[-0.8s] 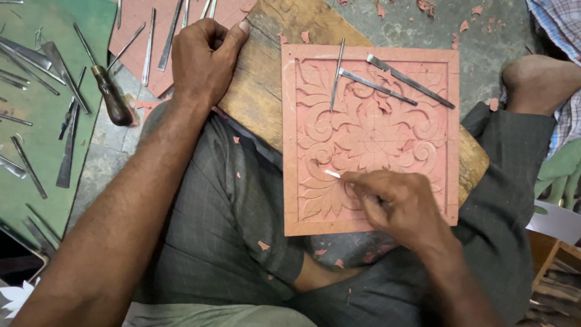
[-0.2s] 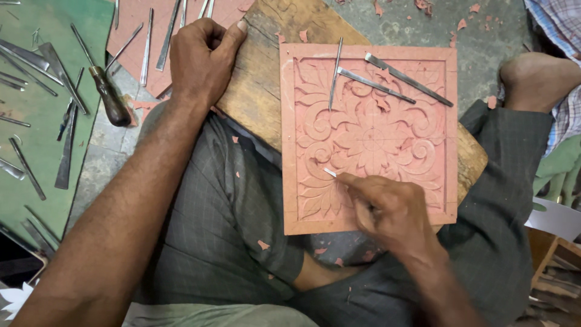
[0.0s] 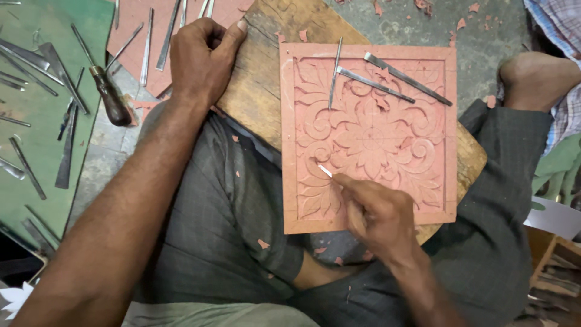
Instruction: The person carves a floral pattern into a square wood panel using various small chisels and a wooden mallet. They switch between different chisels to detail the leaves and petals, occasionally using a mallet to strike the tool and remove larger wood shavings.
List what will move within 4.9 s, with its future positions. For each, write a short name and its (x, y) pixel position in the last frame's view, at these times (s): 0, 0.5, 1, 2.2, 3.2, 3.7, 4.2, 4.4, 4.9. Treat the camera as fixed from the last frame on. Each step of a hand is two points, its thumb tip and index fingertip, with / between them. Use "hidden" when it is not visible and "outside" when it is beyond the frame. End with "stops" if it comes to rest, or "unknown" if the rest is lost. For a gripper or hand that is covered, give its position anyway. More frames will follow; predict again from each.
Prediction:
small flat steel chisel: (331, 175) (337, 179) (345, 176) (335, 183) (352, 179) (349, 176) (351, 178) (369, 177) (376, 160)
left hand: (243, 29)/(225, 42) (244, 29)/(226, 43) (244, 30)/(227, 44) (245, 32)/(227, 43) (246, 33)/(230, 46) (246, 33)/(232, 47) (248, 33)/(235, 47) (248, 34)/(236, 48) (245, 26)/(231, 38)
right hand: (349, 197)/(337, 178) (357, 196)/(344, 178) (361, 191)/(357, 172) (343, 198)/(343, 181) (356, 195)/(355, 175) (366, 188)/(358, 175) (374, 194)/(363, 182) (384, 198)/(374, 183) (382, 179)/(380, 165)

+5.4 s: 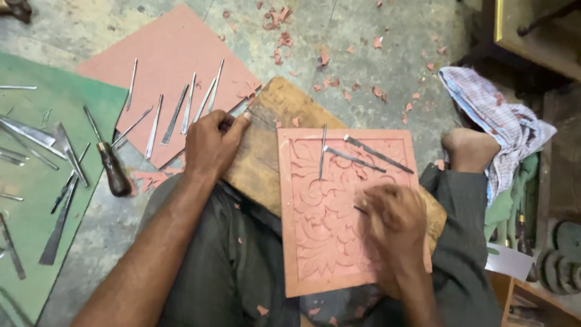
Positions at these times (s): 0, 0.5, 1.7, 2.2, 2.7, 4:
small flat steel chisel: (363, 211) (381, 221) stops
thin narrow steel chisel: (323, 152) (324, 169) (329, 234) (350, 231) (390, 254) hidden
left hand: (247, 116)/(233, 125) (249, 116)/(234, 126) (255, 116)/(241, 127) (256, 115)/(240, 125) (260, 148)/(246, 131) (258, 215)/(248, 229)
right hand: (367, 204)/(368, 194) (329, 152)/(323, 156) (334, 250)/(329, 235) (347, 236)/(345, 229) (391, 264)/(394, 250) (475, 300)/(479, 290)

